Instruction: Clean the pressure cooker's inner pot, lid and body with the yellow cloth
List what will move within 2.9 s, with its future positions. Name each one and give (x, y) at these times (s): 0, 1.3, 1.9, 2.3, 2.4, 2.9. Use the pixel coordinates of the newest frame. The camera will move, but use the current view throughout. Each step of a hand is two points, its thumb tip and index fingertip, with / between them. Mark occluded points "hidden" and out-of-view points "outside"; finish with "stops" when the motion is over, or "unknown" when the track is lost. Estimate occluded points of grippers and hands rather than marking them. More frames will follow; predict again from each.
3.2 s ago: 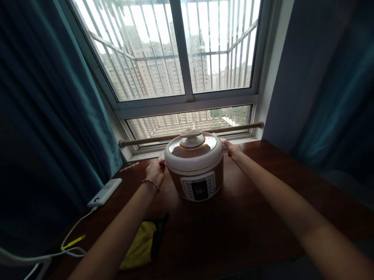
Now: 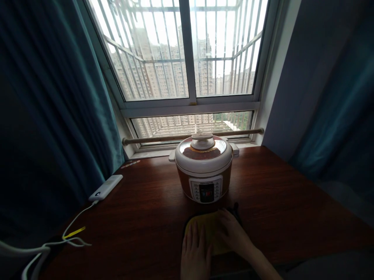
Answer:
left hand: (207, 245)/(204, 226) (205, 245)/(204, 228) (200, 134)/(198, 129) (215, 134)/(210, 136) (215, 134)/(210, 136) (214, 137)/(212, 135)
right hand: (219, 226)/(217, 214) (240, 145)/(234, 141) (238, 142)/(235, 140) stops

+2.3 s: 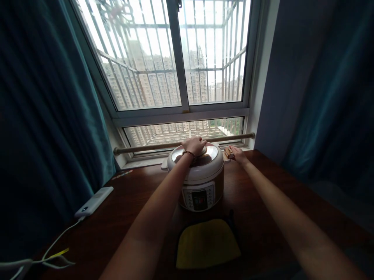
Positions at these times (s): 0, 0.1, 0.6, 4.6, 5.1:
pressure cooker lid: (196, 161) (197, 161) (198, 161) (121, 220) (127, 220)
right hand: (230, 147)/(227, 146) (230, 147)/(227, 146) (230, 146)/(227, 147) (150, 234)/(147, 234) (156, 231)/(155, 230)

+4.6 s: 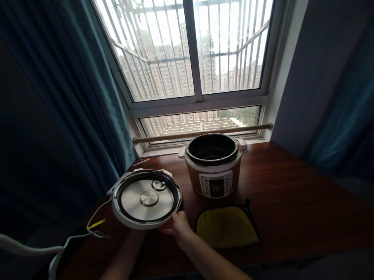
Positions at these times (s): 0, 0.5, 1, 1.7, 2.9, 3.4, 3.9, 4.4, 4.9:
pressure cooker lid: (147, 199) (153, 200) (149, 203) (143, 205) (144, 199) stops
yellow cloth: (227, 226) (227, 226) (227, 226) (227, 226) (230, 200) (229, 192) (239, 169) (242, 146) (242, 153)
right hand: (171, 213)/(169, 213) (177, 211)/(175, 210) (174, 210)/(172, 210) (172, 205)/(170, 209) (233, 180)/(240, 172) (230, 176)/(238, 168) (241, 164)/(241, 159) (233, 132)/(237, 131) (228, 140)/(231, 134)

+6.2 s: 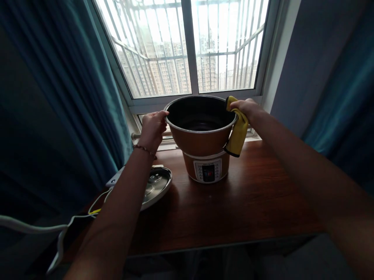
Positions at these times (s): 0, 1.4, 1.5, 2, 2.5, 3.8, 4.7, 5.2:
dark inner pot: (201, 123) (220, 213) (219, 214) stops
yellow cloth: (237, 130) (262, 223) (262, 222) (266, 210) (243, 198) (247, 221) (245, 225) (241, 193)
left hand: (168, 113)/(164, 119) (191, 215)/(186, 223) (191, 214)/(186, 222) (191, 215)/(187, 222) (190, 217)/(186, 231) stops
right hand: (229, 107)/(232, 105) (246, 193)/(247, 191) (245, 193)/(247, 191) (262, 183)/(261, 181) (245, 210)/(241, 207) (238, 231)/(245, 242) (235, 242)/(238, 251) (244, 196)/(240, 196)

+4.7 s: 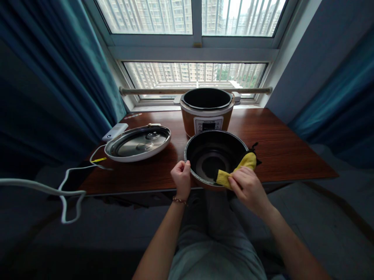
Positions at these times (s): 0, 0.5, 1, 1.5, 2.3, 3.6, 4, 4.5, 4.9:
yellow cloth: (240, 167) (238, 146) (232, 139) (238, 149) (243, 152) (200, 173) (192, 159) (210, 184) (193, 158)
left hand: (189, 162)/(186, 173) (189, 162)/(185, 172) (189, 162)/(185, 172) (191, 160)/(186, 169) (246, 149)/(250, 149) (213, 185)/(214, 186) (198, 162)/(195, 167) (225, 189)/(222, 193) (195, 159)/(193, 166)
right hand: (230, 179)/(230, 185) (241, 149)/(236, 149) (232, 141)/(230, 144) (241, 151)/(237, 152) (224, 191)/(223, 184) (227, 187)/(225, 188) (223, 190)/(225, 189) (230, 187)/(230, 195) (222, 189)/(225, 190)

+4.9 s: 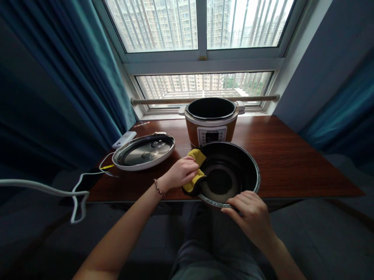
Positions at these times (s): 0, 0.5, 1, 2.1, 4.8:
yellow cloth: (195, 170) (203, 190) (200, 159) (197, 178) (249, 163)
left hand: (197, 171)/(195, 179) (212, 193)/(207, 197) (207, 164)/(201, 166) (211, 182)/(205, 185) (198, 184)/(195, 193)
right hand: (225, 207)/(228, 207) (225, 206)/(228, 207) (225, 207)/(229, 207) (226, 208)/(225, 199) (244, 170)/(247, 174)

